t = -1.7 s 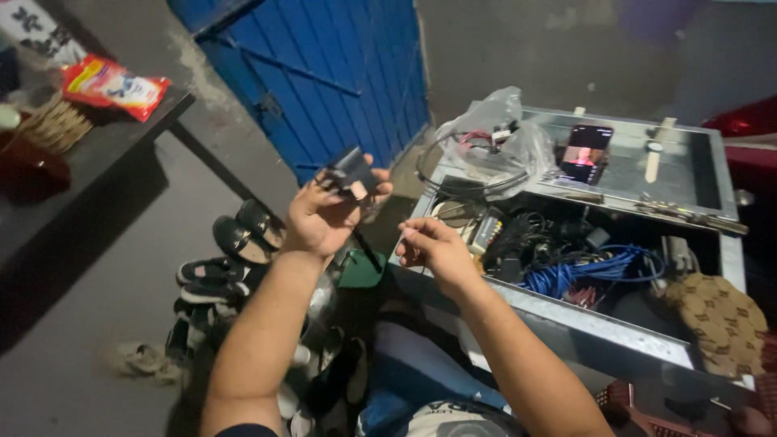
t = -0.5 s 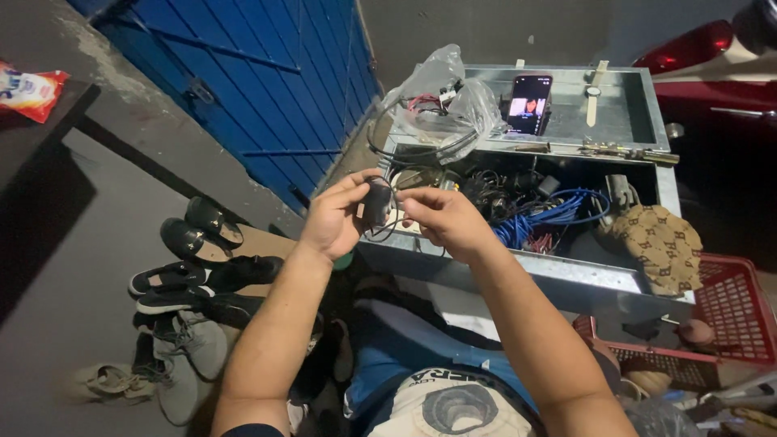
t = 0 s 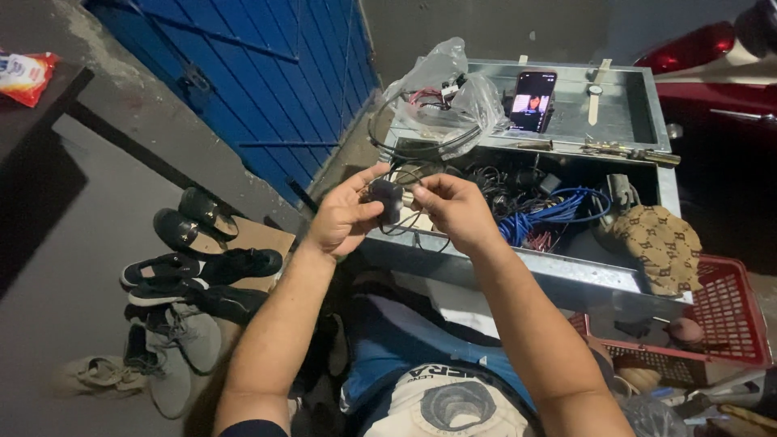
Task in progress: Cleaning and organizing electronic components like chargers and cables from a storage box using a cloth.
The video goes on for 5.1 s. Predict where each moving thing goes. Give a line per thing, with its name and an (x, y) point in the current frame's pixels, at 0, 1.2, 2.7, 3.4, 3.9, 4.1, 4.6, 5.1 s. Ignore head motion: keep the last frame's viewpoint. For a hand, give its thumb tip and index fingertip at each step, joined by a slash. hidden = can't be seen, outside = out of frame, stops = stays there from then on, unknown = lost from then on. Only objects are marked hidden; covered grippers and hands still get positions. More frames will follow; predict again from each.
black power adapter with cord: (386, 200) (205, 225) (403, 236) (310, 230) (246, 254) (221, 265) (256, 269) (276, 289)
tan patterned cloth: (657, 246) (657, 246) (657, 246) (648, 234) (609, 218) (602, 208) (345, 251) (283, 263)
left hand: (379, 205)/(387, 167) (205, 244)/(227, 170) (419, 241)/(420, 237) (328, 217)/(333, 215) (248, 228)/(255, 222) (220, 241)/(226, 233) (269, 257)/(267, 253) (305, 285)/(280, 271)
right hand: (418, 190)/(415, 192) (586, 203)/(586, 202) (465, 220)/(445, 231) (656, 251)/(680, 240) (636, 215)/(645, 207) (608, 197)/(616, 181) (359, 231)/(343, 238) (304, 241)/(284, 256)

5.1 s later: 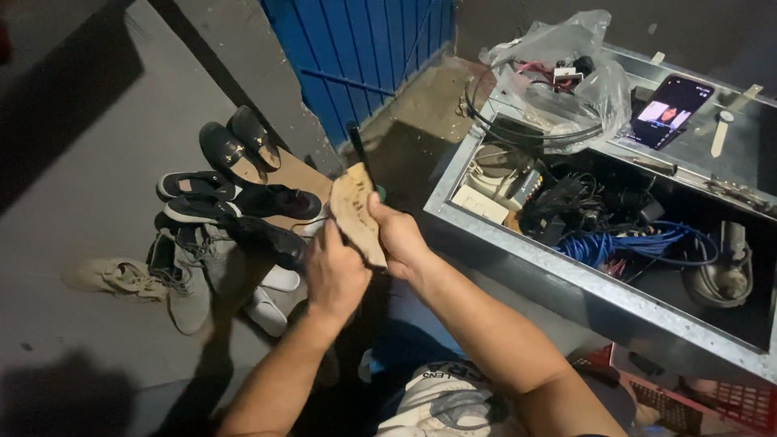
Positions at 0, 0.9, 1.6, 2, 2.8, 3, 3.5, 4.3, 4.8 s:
black power adapter with cord: (336, 239) (332, 251) (340, 269) (352, 274) (231, 217) (235, 203) (321, 257) (310, 229) (305, 214)
tan patterned cloth: (356, 215) (351, 233) (368, 227) (373, 216) (420, 209) (397, 225) (358, 192) (384, 130) (395, 166)
left hand: (367, 243)/(344, 220) (344, 249)/(337, 240) (350, 253)/(343, 250) (373, 283)/(366, 278) (227, 199)/(214, 172) (256, 189)/(209, 166) (340, 266)/(295, 219) (152, 341)/(162, 313) (295, 221)/(287, 198)
right hand: (372, 194)/(346, 204) (364, 222)/(354, 229) (383, 228)/(361, 230) (391, 194)/(368, 197) (437, 193)/(412, 188) (416, 204)/(390, 203) (376, 178)/(349, 182) (402, 116)/(385, 113) (423, 140)/(399, 134)

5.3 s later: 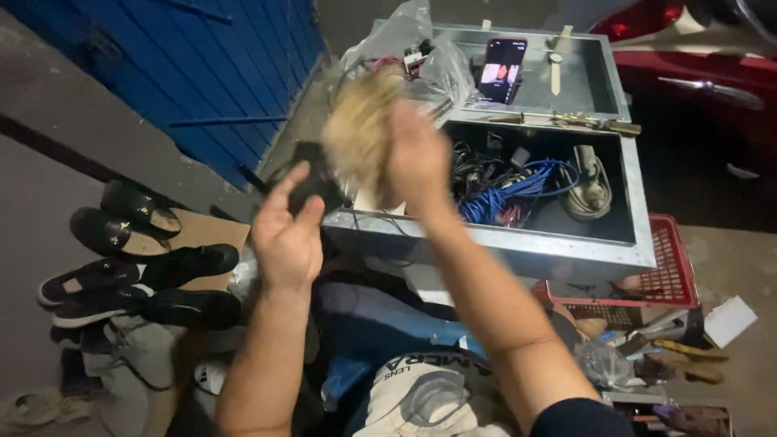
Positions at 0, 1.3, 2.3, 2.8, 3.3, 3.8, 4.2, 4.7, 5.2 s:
tan patterned cloth: (362, 134) (587, 221) (669, 301) (642, 295) (626, 297) (622, 302) (622, 305) (578, 228) (275, 225)
thick black looped cable: (384, 131) (384, 131) (358, 69) (353, 15) outside (343, 17) (304, 3) (142, 69) (118, 250)
left hand: (323, 201)/(308, 168) (470, 148)/(458, 146) (377, 100)/(384, 95) (311, 38)/(314, 25) (309, 5)/(309, 8) (302, 9)/(301, 21) (266, 9)/(273, 23) (139, 55)/(147, 43) (156, 254)/(161, 236)
right hand: (400, 116)/(390, 119) (609, 203)/(612, 197) (704, 283)/(706, 285) (676, 285)/(679, 282) (663, 282)/(663, 285) (655, 289)/(652, 290) (656, 292)/(653, 293) (603, 208)/(584, 207) (288, 176)/(276, 199)

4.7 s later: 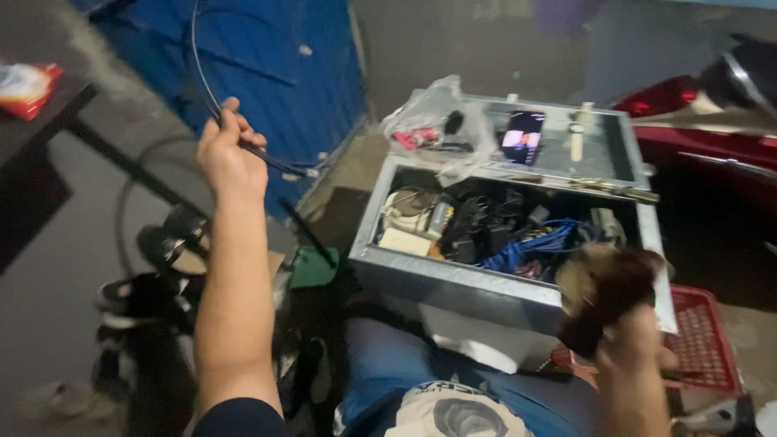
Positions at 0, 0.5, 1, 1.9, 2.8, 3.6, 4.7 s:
tan patterned cloth: (603, 291) (312, 258) (253, 285) (280, 273) (274, 245) (211, 406) (286, 231)
thick black looped cable: (231, 121) (191, 260) (213, 334) (207, 313) (248, 340) (198, 270) (294, 330)
left hand: (227, 109)/(235, 100) (208, 273)/(214, 257) (209, 327)/(209, 317) (206, 305)/(217, 294) (226, 339)/(240, 335) (156, 317)/(182, 309) (279, 389)/(278, 390)
right hand: (629, 274)/(609, 271) (329, 215)/(316, 235) (260, 254)/(238, 270) (286, 237)/(265, 249) (279, 210)/(261, 215) (214, 412)/(216, 398) (285, 211)/(277, 224)

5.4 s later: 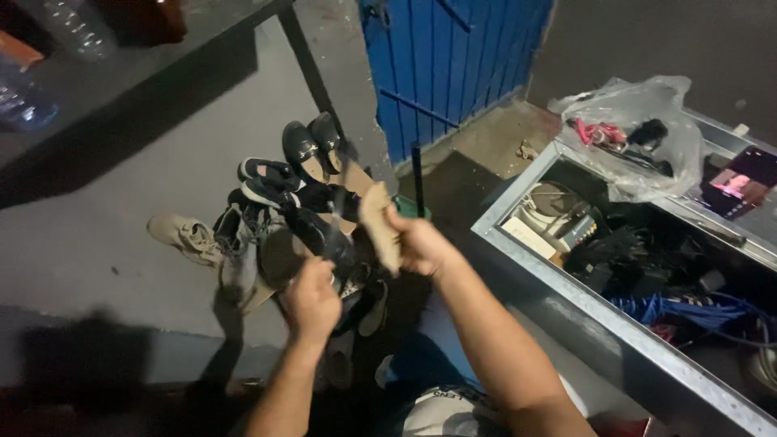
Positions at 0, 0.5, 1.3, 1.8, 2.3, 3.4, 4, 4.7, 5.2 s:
tan patterned cloth: (380, 226) (396, 159) (321, 234) (370, 136) (402, 174) (491, 97) (422, 214) (468, 174) (546, 171)
thick black looped cable: (336, 225) (388, 266) (293, 213) (300, 214) (386, 230) (424, 207) (398, 191) (419, 258) (366, 258)
left hand: (324, 265)/(325, 259) (364, 330)/(364, 320) (287, 229)/(306, 213) (273, 238)/(289, 240) (377, 260)/(379, 264) (291, 359)/(292, 351) (394, 255)/(388, 243) (372, 300)/(372, 299) (332, 284)/(338, 299)
right hand: (389, 207)/(371, 220) (404, 145)/(393, 149) (312, 226)/(327, 230) (408, 124)/(392, 125) (426, 130)/(403, 139) (506, 66)/(484, 77) (423, 167)/(402, 181) (471, 145)/(454, 150) (550, 147)/(528, 146)

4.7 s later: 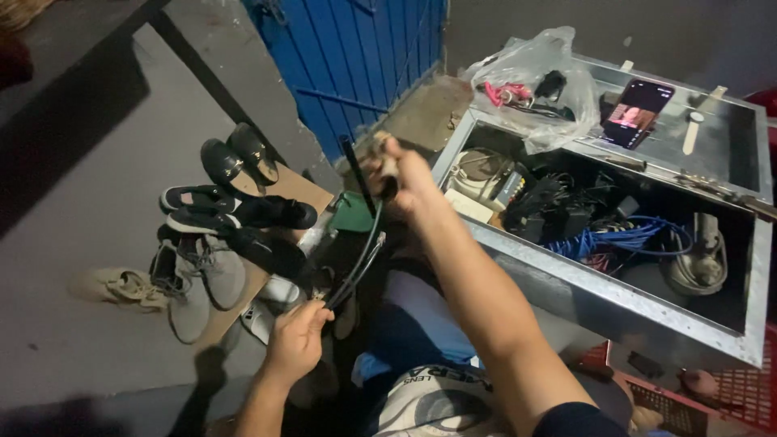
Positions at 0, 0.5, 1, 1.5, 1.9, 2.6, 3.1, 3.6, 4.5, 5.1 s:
tan patterned cloth: (381, 166) (446, 148) outside (731, 298) (749, 333) stops
thick black looped cable: (363, 257) (314, 271) (286, 237) (297, 231) (244, 292) (298, 295) (363, 234) (358, 251) (352, 219) (347, 224)
left hand: (324, 309)/(325, 308) (284, 304)/(295, 317) (246, 257)/(260, 269) (266, 232)/(280, 246) (177, 253)/(205, 260) (157, 264)/(189, 271) (314, 206)/(328, 221) (311, 217)/(326, 234) (323, 239)/(332, 247) (301, 227)/(311, 239)
right hand: (389, 139)/(375, 147) (459, 126)/(440, 129) (738, 265)/(753, 270) (724, 308)/(758, 309) (440, 277)/(444, 261) (432, 174)/(414, 172) (377, 255)/(342, 236) (335, 247)/(321, 219) (362, 224)/(349, 214) (407, 199)/(390, 144)

